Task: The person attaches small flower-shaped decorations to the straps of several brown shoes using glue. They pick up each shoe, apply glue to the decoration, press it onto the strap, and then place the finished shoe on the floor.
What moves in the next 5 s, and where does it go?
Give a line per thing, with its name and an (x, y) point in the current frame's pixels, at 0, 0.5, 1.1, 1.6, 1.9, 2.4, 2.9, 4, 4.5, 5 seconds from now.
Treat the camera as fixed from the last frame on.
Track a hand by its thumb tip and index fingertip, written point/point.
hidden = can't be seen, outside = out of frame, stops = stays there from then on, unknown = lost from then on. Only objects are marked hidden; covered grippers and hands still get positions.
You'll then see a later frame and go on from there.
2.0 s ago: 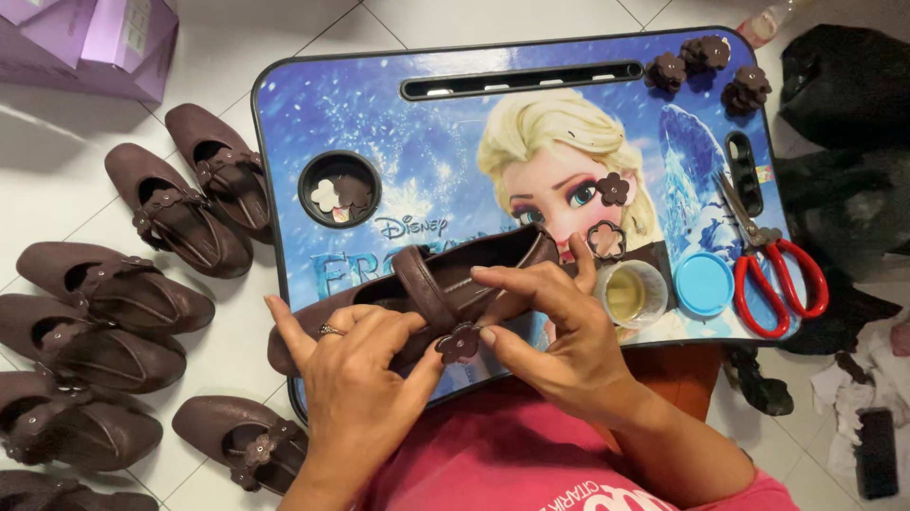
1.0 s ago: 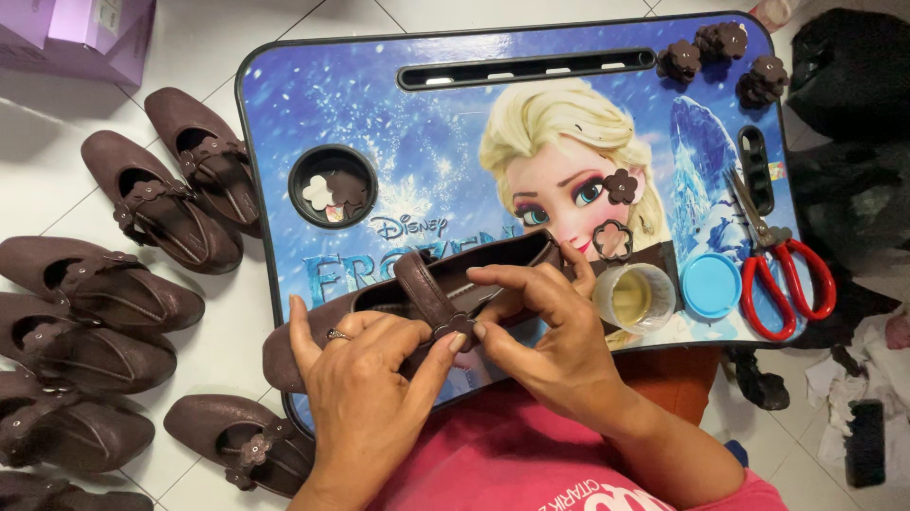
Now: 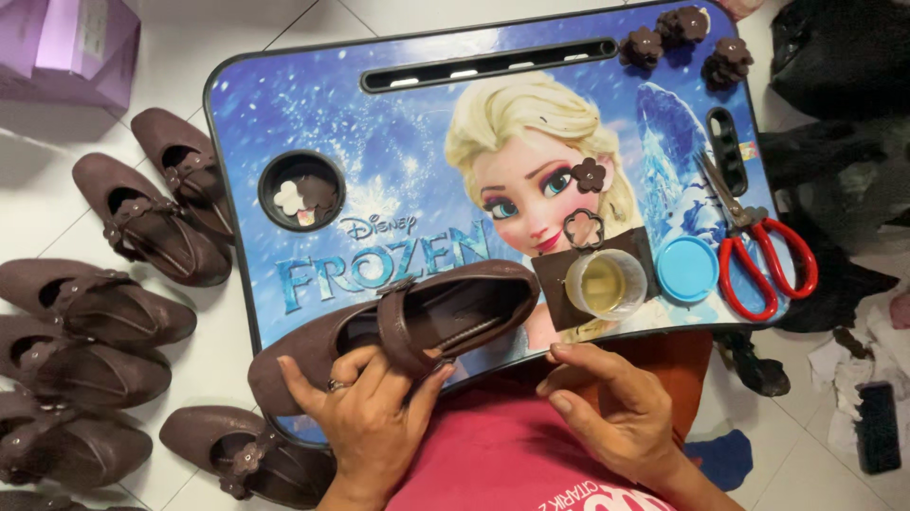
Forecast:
brown Mary Jane shoe: (395, 335) (368, 308) (369, 273) stops
brown flower decoration: (589, 175) (589, 175) (597, 218) (473, 349) (470, 343) (483, 334) (520, 339) (514, 357) (477, 332) (399, 285)
left hand: (446, 369)/(418, 363) (397, 345)/(381, 329) (428, 359)/(432, 331) (468, 343)/(471, 327) (462, 340)/(464, 321) (472, 334)/(470, 300) (493, 343)/(495, 300) (493, 348)/(500, 309) (372, 334)/(371, 316) (356, 266)/(349, 212)
right hand: (557, 397)/(561, 350) (624, 218)/(647, 163) (587, 228)/(626, 173) (565, 328)/(597, 283) (555, 322)/(587, 286) (577, 355)/(603, 341) (549, 370)/(538, 343) (555, 362)/(564, 345) (504, 336)/(519, 260) (421, 277)/(407, 201)

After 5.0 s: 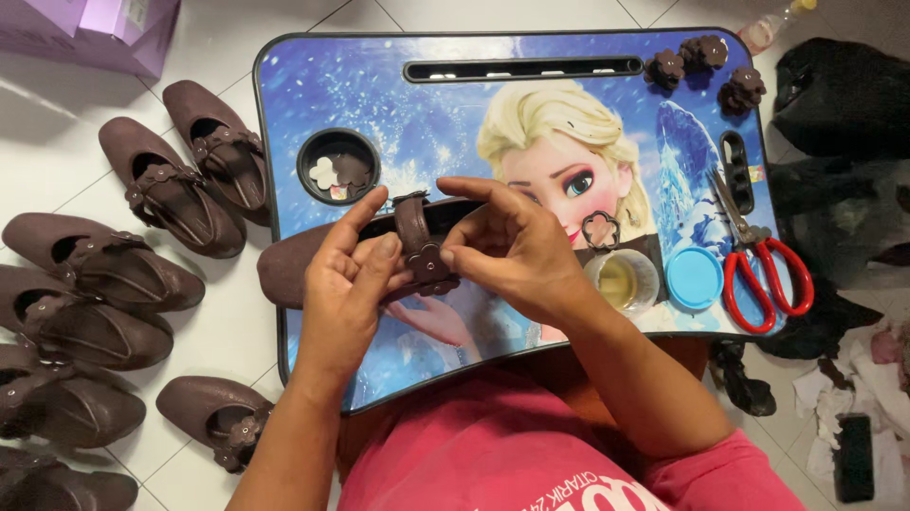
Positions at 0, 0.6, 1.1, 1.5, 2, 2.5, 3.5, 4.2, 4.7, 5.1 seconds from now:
brown flower decoration: (438, 285) (436, 287) (436, 286) (442, 290) (411, 308) hidden hidden hidden (441, 294) (441, 294)
brown flower decoration: hidden hidden hidden hidden hidden hidden (502, 327) (498, 322) (524, 318) (543, 322)
left hand: (388, 240)/(382, 191) (418, 265)/(382, 184) (417, 265)/(381, 190) (424, 282)/(395, 212) (384, 289)/(347, 238) (377, 292)/(369, 263) (492, 322)/(491, 308) (489, 324)/(488, 296) (505, 315)/(508, 279) (516, 325)/(516, 282)
right hand: (448, 257)/(440, 185) (441, 256)/(435, 176) (443, 257)/(445, 175) (535, 305)/(543, 234) (690, 142)/(723, 85) (651, 75)/outside (572, 322)/(607, 279) (573, 318)/(609, 288) (589, 370)/(618, 354) (564, 361)/(560, 326)

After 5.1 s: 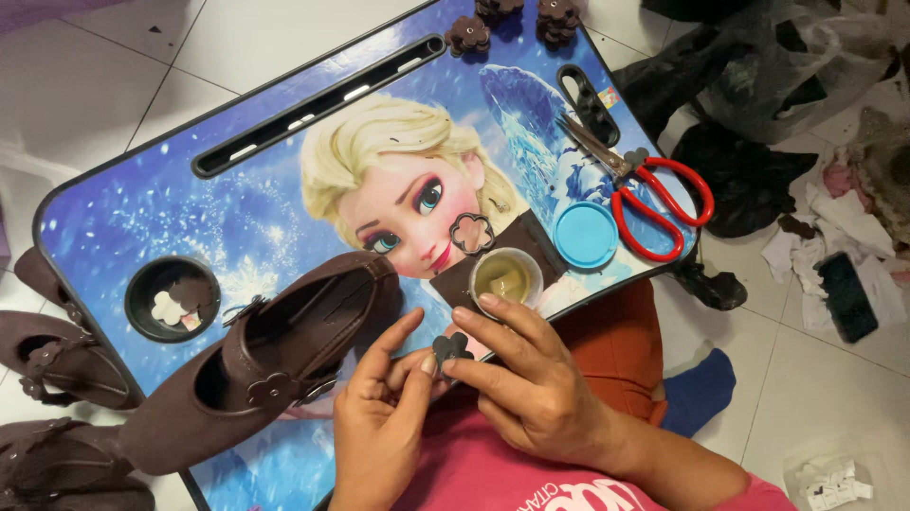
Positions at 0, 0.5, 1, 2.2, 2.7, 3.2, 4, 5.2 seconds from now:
brown Mary Jane shoe: (263, 363) (263, 363) (263, 363) (286, 366) (298, 387) (295, 395) (298, 396) (267, 362)
brown flower decoration: (270, 392) (270, 392) (270, 392) (338, 412) hidden hidden hidden (291, 398)
brown flower decoration: (451, 352) (448, 363) (447, 370) (403, 387) (357, 411) (361, 409) (361, 404) (271, 332)
left hand: (430, 363)/(418, 316) (426, 370)/(413, 318) (419, 375)/(409, 324) (313, 381)/(256, 330) (319, 417)/(292, 361) (329, 418)/(293, 363) (367, 412)/(301, 353) (293, 375)/(252, 315)
right hand: (483, 385)/(456, 360) (485, 376)/(450, 359) (499, 379)/(478, 365) (438, 379)/(414, 300) (382, 396)/(346, 325) (386, 397)/(366, 334) (385, 398)/(368, 333) (348, 384)/(300, 312)

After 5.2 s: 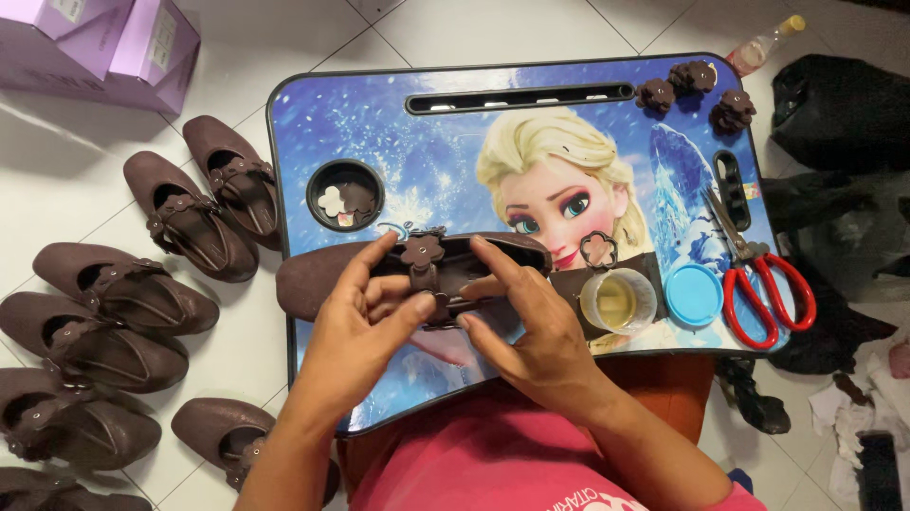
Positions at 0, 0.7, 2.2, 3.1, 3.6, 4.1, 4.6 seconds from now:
brown Mary Jane shoe: (412, 274) (410, 274) (440, 339) (432, 314) (413, 297) (415, 298) (422, 297)
brown flower decoration: (437, 307) (434, 291) hidden (464, 332) (437, 318) (444, 313) (460, 313)
brown flower decoration: (422, 253) (419, 243) hidden (406, 334) (397, 281) (403, 280) (418, 280)
left hand: (417, 297)/(392, 237) (425, 289)/(386, 224) (495, 273)/(473, 207) (490, 417)/(460, 365) (386, 384)/(381, 380) (454, 346)/(423, 356) (440, 341)/(438, 349)
right hand: (467, 322)/(480, 240) (430, 309)/(448, 210) (570, 349)/(661, 284) (503, 317)/(495, 233) (500, 330)/(513, 248) (506, 324)/(550, 259) (524, 314)/(579, 256)

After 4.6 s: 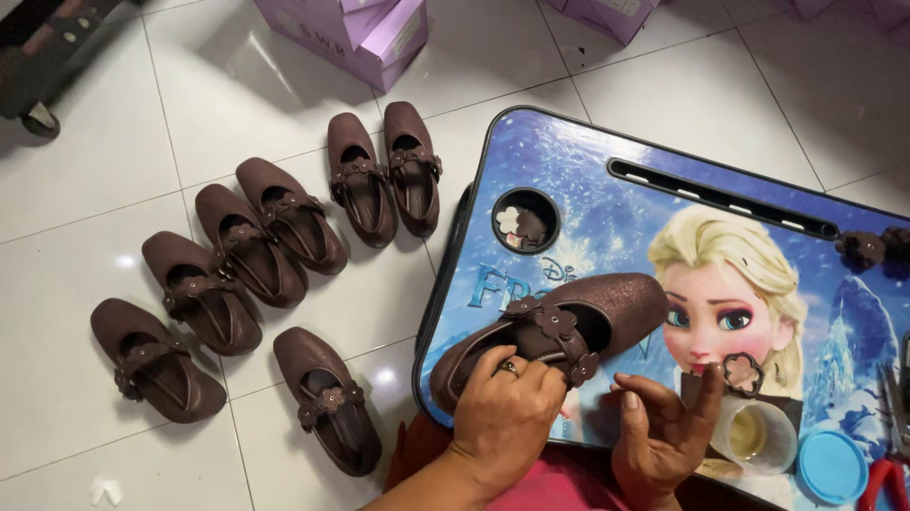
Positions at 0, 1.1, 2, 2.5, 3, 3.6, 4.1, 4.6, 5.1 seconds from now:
brown Mary Jane shoe: (552, 338) (555, 331) (561, 326) (565, 323) (570, 320) (558, 335) (565, 325) (558, 324) (553, 321)
brown flower decoration: (583, 369) (597, 357) (604, 350) (614, 341) (615, 339) (578, 367) (554, 366) (566, 353) (561, 354)
brown flower decoration: (555, 321) (570, 312) (579, 305) (590, 300) (590, 296) (550, 320) (525, 296) stops
left hand: (553, 385)/(548, 392) (563, 378)/(557, 386) (571, 370)/(565, 379) (579, 363)/(574, 371) (579, 362)/(574, 373) (575, 391)/(544, 353) (539, 345)/(535, 342) (504, 321)/(512, 331) (495, 311)/(497, 339)
right hand: (633, 397)/(718, 368) (636, 386)/(722, 366) (633, 383)/(722, 383) (641, 377)/(722, 378) (645, 382)/(719, 394) (675, 403)/(813, 380) (595, 354)/(641, 292) (573, 360)/(627, 299) (554, 368)/(617, 302)

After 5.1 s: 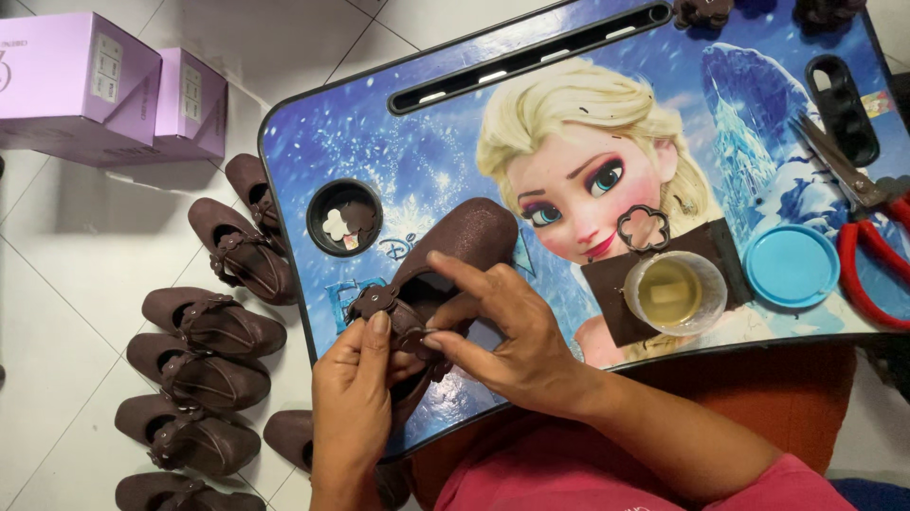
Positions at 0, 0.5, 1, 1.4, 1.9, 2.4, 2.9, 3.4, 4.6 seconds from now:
brown flower decoration: (419, 339) (439, 329) (427, 329) (420, 330) (419, 332) (415, 329) (422, 339) (426, 336) (472, 294)
brown flower decoration: (375, 301) (373, 297) (377, 301) (381, 301) (380, 303) (378, 299) (378, 306) (377, 305) (447, 278)
left hand: (376, 319)/(404, 338) (372, 317)/(402, 319) (377, 318)/(410, 322) (380, 321)/(413, 321) (380, 320)/(413, 324) (377, 316)/(407, 324) (423, 340)/(413, 331) (421, 335)/(421, 336) (469, 324)/(456, 327)
right hand: (436, 350)/(437, 257) (462, 318)/(464, 222) (444, 315)/(437, 229) (440, 314)/(430, 232) (437, 321)/(425, 241) (432, 316)/(421, 240) (435, 324)/(423, 247) (432, 320)/(421, 246) (498, 267)/(502, 187)

